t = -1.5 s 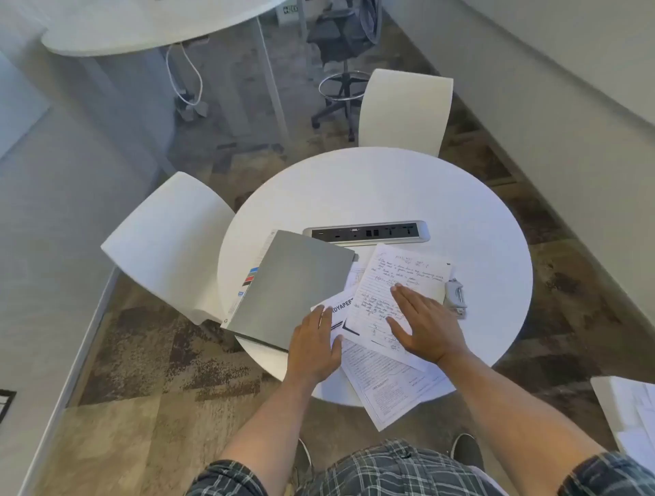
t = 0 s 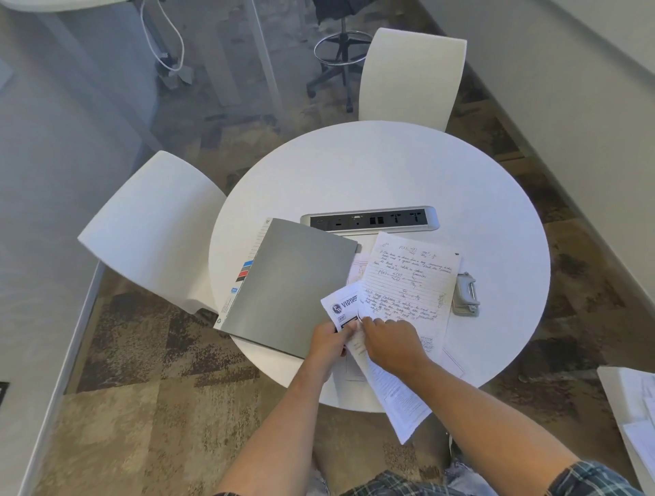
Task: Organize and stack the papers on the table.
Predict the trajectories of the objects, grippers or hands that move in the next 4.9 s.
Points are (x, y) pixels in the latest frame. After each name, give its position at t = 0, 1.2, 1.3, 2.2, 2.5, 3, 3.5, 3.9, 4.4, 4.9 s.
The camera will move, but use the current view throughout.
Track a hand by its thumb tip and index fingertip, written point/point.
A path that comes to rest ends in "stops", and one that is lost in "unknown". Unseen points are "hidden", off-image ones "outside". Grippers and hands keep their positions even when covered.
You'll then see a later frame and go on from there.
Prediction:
stack of written and printed papers: (399, 322) (402, 329) (403, 329) (409, 322) (408, 329) (406, 338) (400, 327) (396, 316) (398, 302) (390, 304)
left hand: (353, 325)/(358, 327) (379, 313)/(382, 316) (379, 316)/(385, 319) (378, 331)/(370, 340) (375, 347)/(376, 347) (386, 336)/(381, 336) (364, 340)/(366, 321) (376, 317)/(371, 304) (376, 314)/(369, 297) (366, 318)/(366, 308)
right hand: (377, 343)/(378, 335) (365, 345)/(374, 302) (385, 340)/(385, 303) (406, 336)/(410, 307) (410, 332)/(414, 311) (383, 321)/(387, 313) (419, 311)/(446, 290) (416, 310)/(413, 291) (421, 325)/(424, 296) (424, 314)/(422, 307)

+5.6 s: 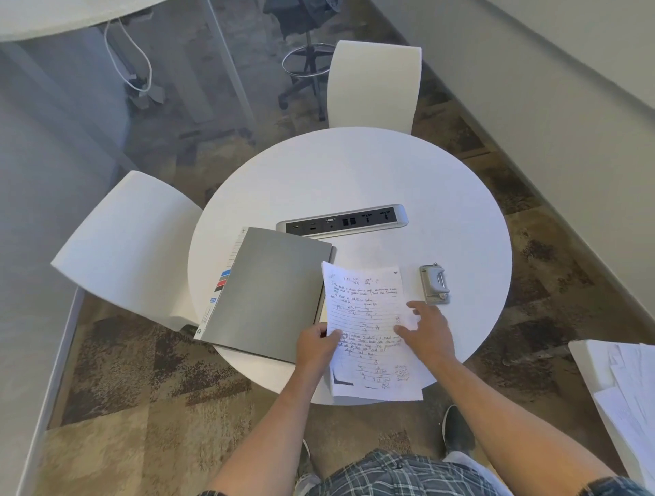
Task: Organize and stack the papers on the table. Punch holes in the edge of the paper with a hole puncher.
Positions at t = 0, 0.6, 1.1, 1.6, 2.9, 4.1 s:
stack of written and printed papers: (370, 331) (397, 317) (373, 336) (367, 338) (359, 332) (360, 335)
grey metal hole puncher: (434, 283) (434, 283) (434, 283) (433, 277) (420, 292) (425, 317)
left hand: (339, 332)/(345, 334) (366, 313)/(353, 317) (341, 330)/(337, 325) (339, 341)/(334, 332) (325, 324)/(322, 336) (323, 329)/(324, 333)
right hand: (395, 326)/(406, 308) (401, 313)/(397, 297) (401, 322)/(400, 317) (412, 270)/(409, 283) (424, 306)/(419, 291) (426, 305)/(424, 302)

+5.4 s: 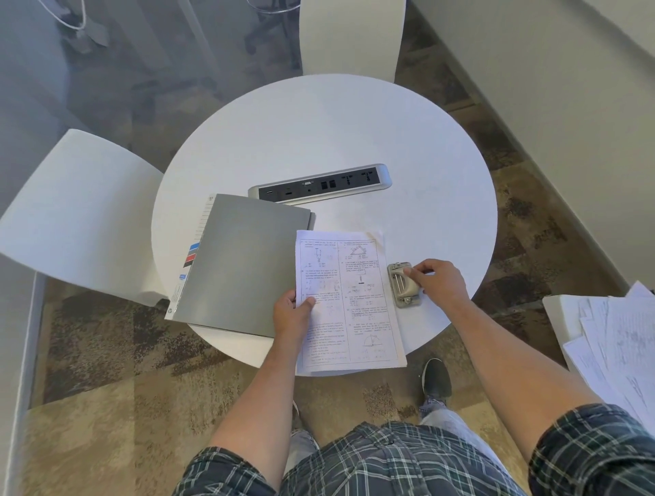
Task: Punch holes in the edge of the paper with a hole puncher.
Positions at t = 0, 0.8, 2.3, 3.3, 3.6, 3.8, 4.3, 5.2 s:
stack of written and printed papers: (347, 301) (352, 299) (355, 299) (354, 300) (353, 300) (355, 303) (371, 287) (377, 282)
grey metal hole puncher: (404, 284) (405, 284) (400, 287) (399, 287) (407, 285) (426, 274) (445, 259) (447, 259)
left hand: (312, 299)/(311, 292) (323, 298)/(322, 291) (321, 294)/(321, 293) (321, 294)/(321, 290) (320, 297)/(320, 295) (321, 297)/(321, 296) (339, 283)/(339, 282) (241, 299)/(192, 271)
right hand: (405, 269)/(412, 279) (403, 269)/(412, 281) (400, 274)/(418, 291) (399, 273)/(425, 292) (409, 274)/(421, 291) (433, 260)/(445, 280) (454, 248)/(460, 254) (296, 312)/(304, 285)

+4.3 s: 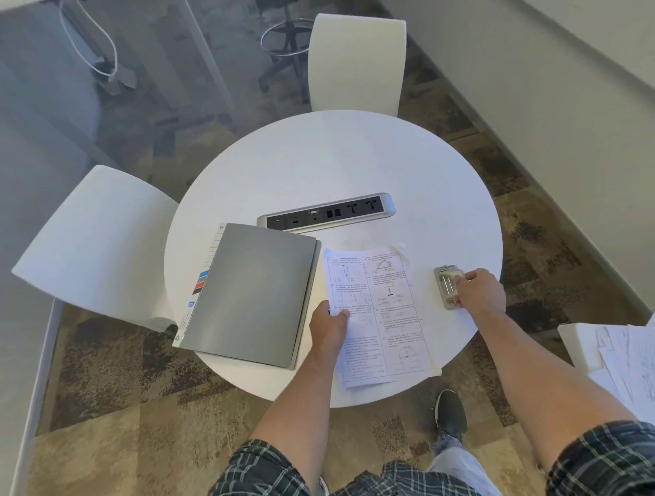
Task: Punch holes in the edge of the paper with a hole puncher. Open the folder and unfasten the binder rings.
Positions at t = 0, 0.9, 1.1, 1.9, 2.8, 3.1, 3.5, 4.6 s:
grey ring binder folder: (251, 295) (253, 296) (253, 296) (254, 298) (246, 311) (250, 310) (249, 310) (257, 306)
left hand: (344, 311)/(343, 310) (247, 326)/(200, 299) (242, 326)/(184, 307) (247, 363)/(200, 321) (125, 368)/(156, 371) (138, 378)/(145, 383) (150, 362)/(60, 393) (230, 342)/(231, 317)
right hand: (458, 276)/(465, 282) (300, 340)/(308, 313) (292, 334)/(303, 305) (283, 324)/(302, 307) (288, 349)/(301, 333) (280, 348)/(294, 331) (287, 351)/(265, 319) (254, 337)/(237, 318)

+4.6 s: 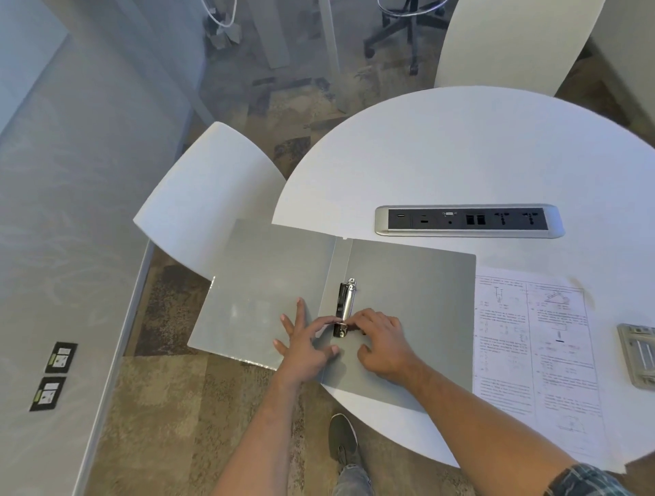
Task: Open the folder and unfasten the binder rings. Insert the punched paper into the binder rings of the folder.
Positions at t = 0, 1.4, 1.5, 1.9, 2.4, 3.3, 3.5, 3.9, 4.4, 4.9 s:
stack of written and printed papers: (532, 358) (532, 358) (532, 358) (532, 358) (534, 357) (566, 364) (598, 368) (565, 371) (452, 301) (419, 327)
grey ring binder folder: (368, 313) (376, 341) (384, 352) (424, 401) stops
left hand: (337, 349)/(343, 322) (341, 344)/(328, 323) (359, 358)/(348, 341) (484, 417)/(479, 367) (485, 431)/(483, 373) (540, 402)/(493, 365) (564, 378)/(508, 357) (526, 357)/(532, 360) (452, 359)/(426, 309) (409, 350)/(391, 370)
right hand: (364, 349)/(346, 322) (392, 358)/(376, 319) (428, 361)/(418, 325) (546, 389)/(597, 386) (582, 387)/(618, 400) (626, 392)/(626, 383) outside/(644, 370) outside/(618, 352) (509, 362)/(501, 334) (482, 340)/(510, 310)

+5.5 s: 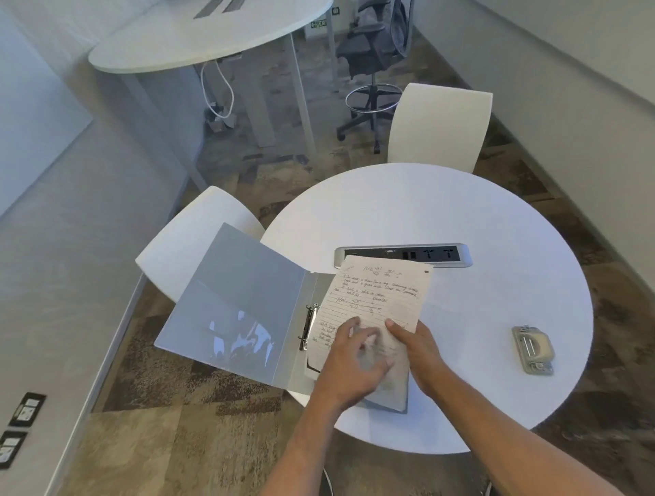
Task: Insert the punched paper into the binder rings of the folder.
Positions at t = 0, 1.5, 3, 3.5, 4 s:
stack of written and printed papers: (368, 322) (346, 328) (351, 324) (357, 325) (351, 325)
left hand: (392, 359)/(377, 325) (314, 307)/(311, 308) (317, 304)/(315, 302) (323, 309)/(321, 305) (316, 304)/(315, 303)
right hand: (386, 324)/(383, 310) (379, 318)/(384, 324) (390, 321)/(389, 316) (387, 320)/(395, 310) (385, 320)/(393, 310)

